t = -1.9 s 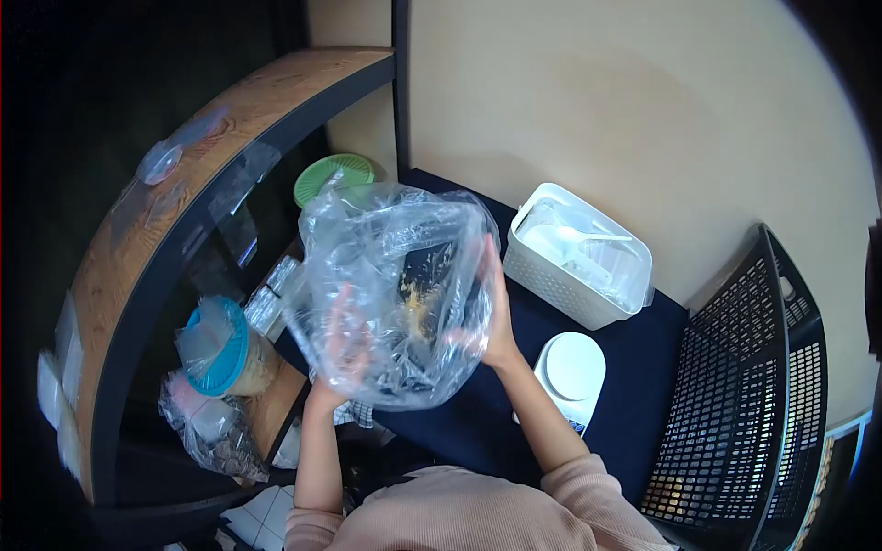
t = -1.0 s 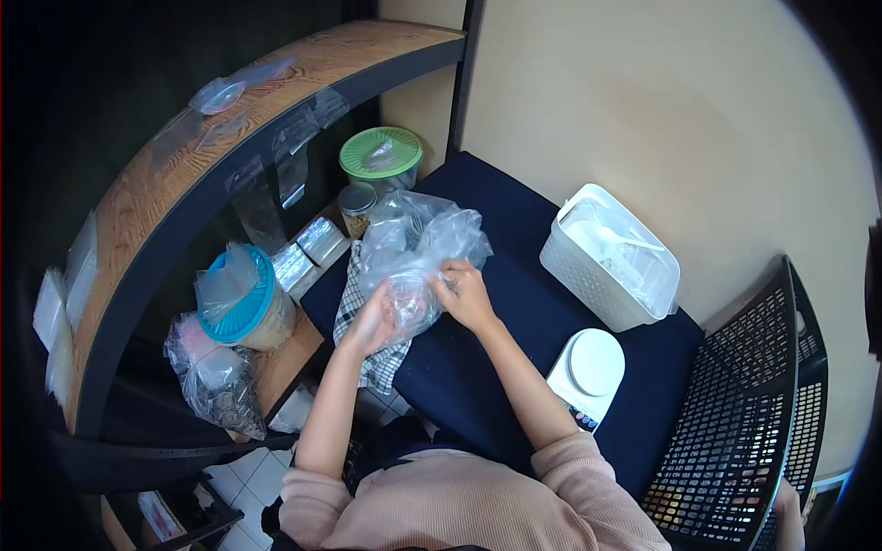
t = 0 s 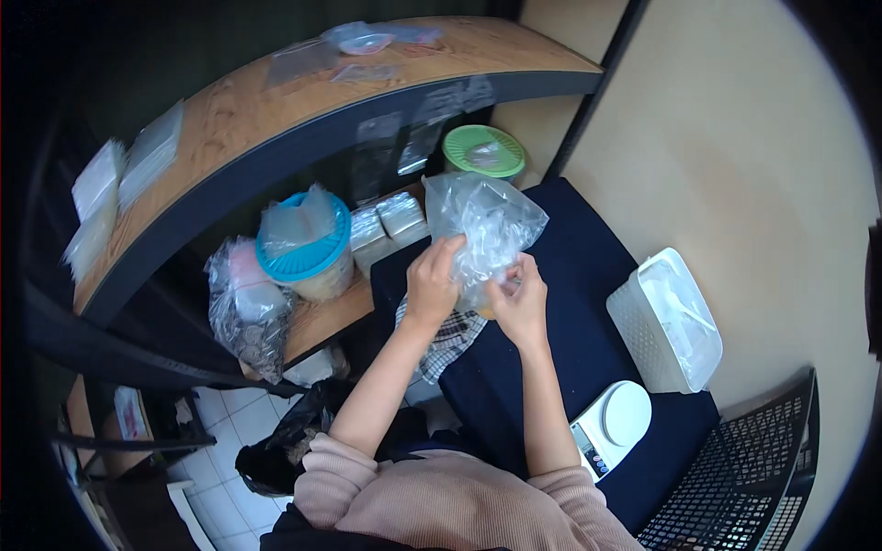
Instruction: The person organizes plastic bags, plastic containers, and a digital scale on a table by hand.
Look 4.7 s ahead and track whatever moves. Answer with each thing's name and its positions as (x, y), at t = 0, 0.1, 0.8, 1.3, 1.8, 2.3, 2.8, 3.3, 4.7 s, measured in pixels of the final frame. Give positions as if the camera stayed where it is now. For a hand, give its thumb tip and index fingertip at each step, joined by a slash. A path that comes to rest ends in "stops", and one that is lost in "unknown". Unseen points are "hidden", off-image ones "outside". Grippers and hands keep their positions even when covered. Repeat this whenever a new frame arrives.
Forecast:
large clear plastic bag: (480, 237) (466, 230) (403, 343) (413, 263) (361, 354) (330, 417) (339, 365) (342, 329) (285, 470)
left hand: (457, 270)/(466, 239) (446, 282)/(459, 247) (388, 348)/(368, 284) (325, 316)/(321, 294) (310, 370)/(324, 352) (260, 421)/(217, 395) (323, 429)/(305, 401) (258, 409)/(247, 404) (177, 417)/(174, 393)
right hand: (494, 278)/(508, 262) (467, 276)/(489, 258) (414, 328)/(402, 316) (527, 251)/(525, 239) (408, 341)/(406, 335) (403, 399)/(423, 335) (448, 354)/(434, 348) (536, 344)/(528, 328) (429, 496)/(437, 416)

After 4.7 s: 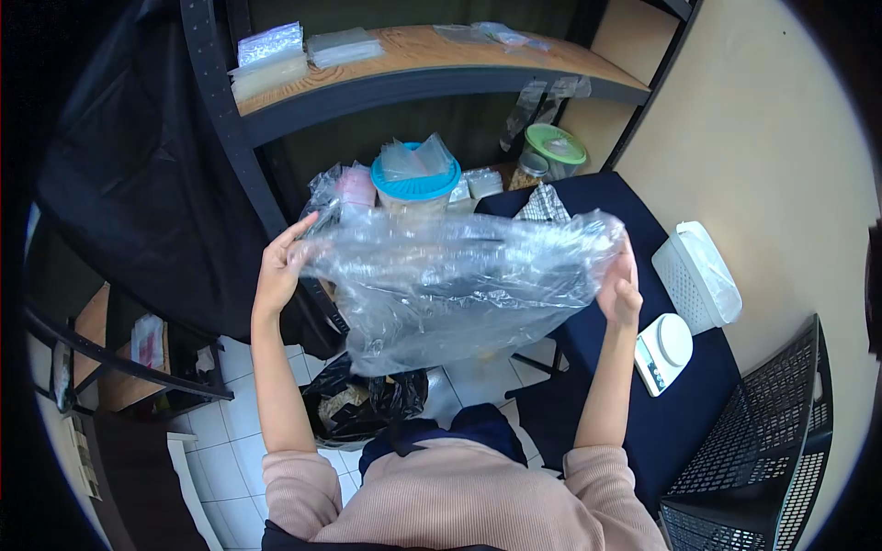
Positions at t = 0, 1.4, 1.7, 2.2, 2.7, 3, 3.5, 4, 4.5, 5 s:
large clear plastic bag: (455, 282) (458, 378) (445, 406) (447, 387) (447, 425) (446, 426) (439, 424) (445, 421) (460, 435) (480, 375)
left hand: (314, 244)/(319, 222) (366, 404)/(362, 367) (369, 456)/(373, 408) (365, 389)/(375, 375) (372, 430)/(375, 413) (374, 417)/(374, 417) (377, 409)/(374, 423) (469, 406)/(463, 383) (467, 431)/(462, 429) (474, 365)/(475, 355)
right hand: (593, 287)/(592, 232) (537, 395)/(554, 361) (525, 439)/(510, 416) (534, 394)/(519, 387) (526, 440)/(513, 441) (525, 436)/(513, 439) (506, 423)/(500, 436) (499, 433)/(494, 429) (511, 451)/(519, 457) (538, 380)/(573, 355)

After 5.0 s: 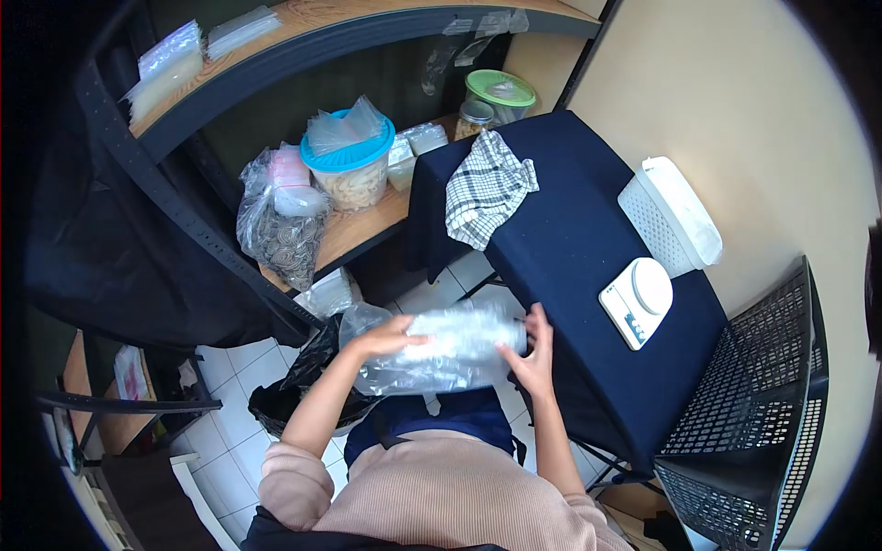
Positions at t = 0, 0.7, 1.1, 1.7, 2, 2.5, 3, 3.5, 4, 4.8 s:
large clear plastic bag: (438, 350) (489, 278) (496, 275) (441, 306) (353, 305) (390, 312) (371, 297) (312, 396) (305, 358) (325, 339)
bundle of small pink and clear bags: (294, 183) (294, 183) (294, 183) (294, 183) (294, 183) (294, 183) (294, 183) (294, 183) (302, 213) (597, 168)
left hand: (430, 340)/(432, 328) (330, 316)/(345, 300) (423, 315)/(413, 259) (447, 331)/(411, 293) (341, 322)/(349, 307) (404, 366)/(389, 332) (367, 330)/(355, 303) (326, 418)/(306, 409) (310, 383)/(293, 373) (327, 362)/(311, 346)
right hand: (501, 348)/(538, 316) (541, 280)/(542, 271) (537, 319)/(536, 310) (458, 350)/(454, 339) (400, 358)/(412, 302) (391, 343)/(394, 306) (400, 294)/(401, 276) (284, 221)/(290, 180) (333, 216)/(325, 206) (524, 170)/(546, 143)

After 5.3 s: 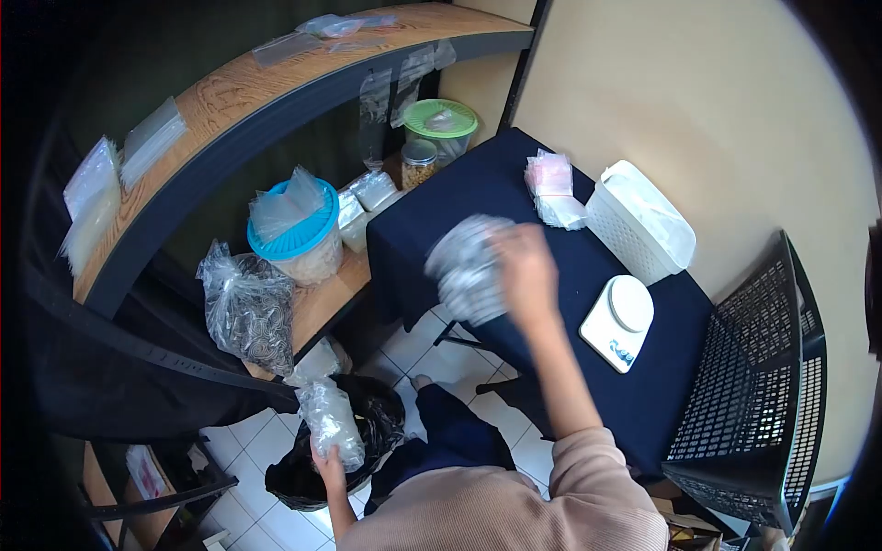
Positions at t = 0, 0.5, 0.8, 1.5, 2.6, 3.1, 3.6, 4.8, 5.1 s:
large clear plastic bag: (331, 423) (333, 444) (338, 439) (347, 431) (351, 427) (343, 428) (341, 432) (344, 416) (350, 410)
checkered cloth: (471, 269) (443, 296) (459, 368) (462, 300) (523, 327) (466, 318) (458, 278) (376, 280) (600, 224)
left hand: (334, 447)/(315, 433) (336, 467)/(318, 451) (340, 460)/(324, 444) (347, 456)/(330, 439) (351, 454)/(334, 433) (345, 456)/(325, 436) (347, 457)/(325, 440) (351, 443)/(329, 426) (355, 437)/(334, 418)
right hand: (508, 258)/(498, 240) (492, 292)/(480, 279) (466, 371)/(461, 347) (513, 300)/(505, 275) (531, 370)/(549, 334) (467, 330)/(476, 296) (442, 307)/(447, 275) (385, 303)/(371, 284) (583, 235)/(596, 221)

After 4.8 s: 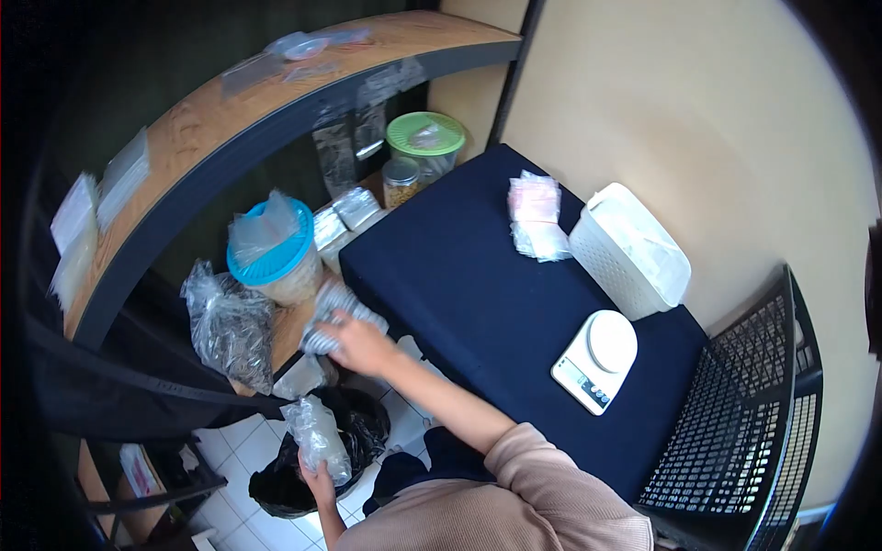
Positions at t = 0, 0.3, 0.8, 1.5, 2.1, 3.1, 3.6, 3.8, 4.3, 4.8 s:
large clear plastic bag: (317, 438) (322, 432) (319, 437) (303, 464) (313, 443) (279, 377) (499, 197) (504, 186) (315, 385) (286, 513)
checkered cloth: (339, 317) (580, 259) (414, 281) (410, 216) (370, 326) (330, 337) (441, 350) (490, 319) (521, 318) (521, 318)
left hand: (323, 464)/(303, 446) (326, 459)/(307, 439) (325, 462)/(303, 443) (322, 489)/(298, 474) (329, 470)/(306, 455) (292, 420)/(277, 405) (473, 231)/(475, 172) (474, 229)/(479, 165) (329, 424)/(301, 396) (304, 529)/(294, 524)
right hand: (348, 339)/(334, 320) (561, 271)/(577, 256) (421, 305)/(421, 276) (384, 226)/(379, 209) (358, 342)/(359, 336) (336, 352)/(324, 330) (445, 365)/(448, 331) (498, 356)/(496, 319) (401, 331)/(406, 287) (201, 354)/(197, 308)

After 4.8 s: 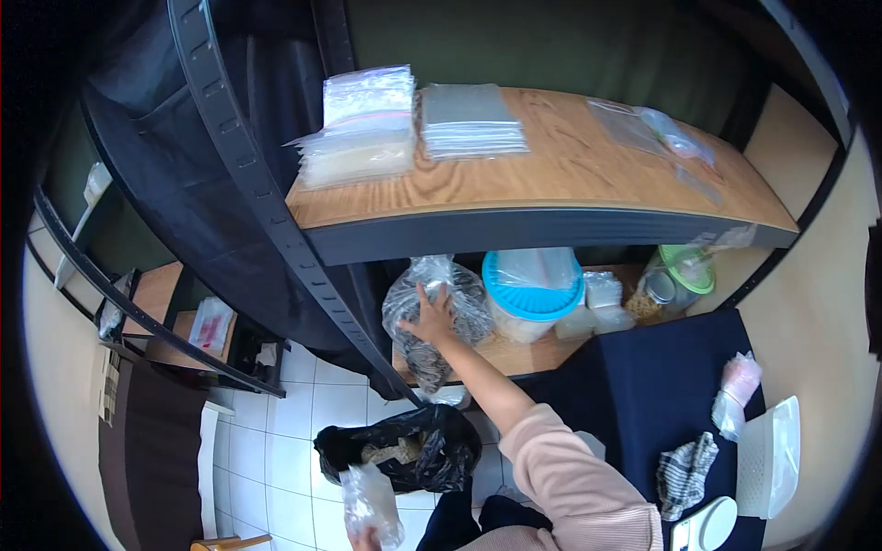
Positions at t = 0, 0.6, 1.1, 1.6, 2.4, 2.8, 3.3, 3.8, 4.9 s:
large clear plastic bag: (371, 504) (350, 506) (384, 461) (452, 297) (471, 307) stops
bag of dark spiral snacks: (434, 317) (436, 330) (474, 420) (545, 496) (589, 492) (631, 508) outside outside outside
left hand: (365, 520)/(355, 507) (343, 515)/(342, 507) (366, 493)/(361, 466) (448, 310)/(435, 297) (457, 379)/(450, 368) (566, 354)/(572, 344) (775, 414)/(774, 391) (771, 415)/(768, 411) (779, 410)/(776, 408)
right hand: (401, 324)/(425, 282) (440, 306)/(437, 271) (486, 431)/(469, 400) (543, 525)/(537, 493) (579, 507)/(597, 480) outside/(709, 550) unknown

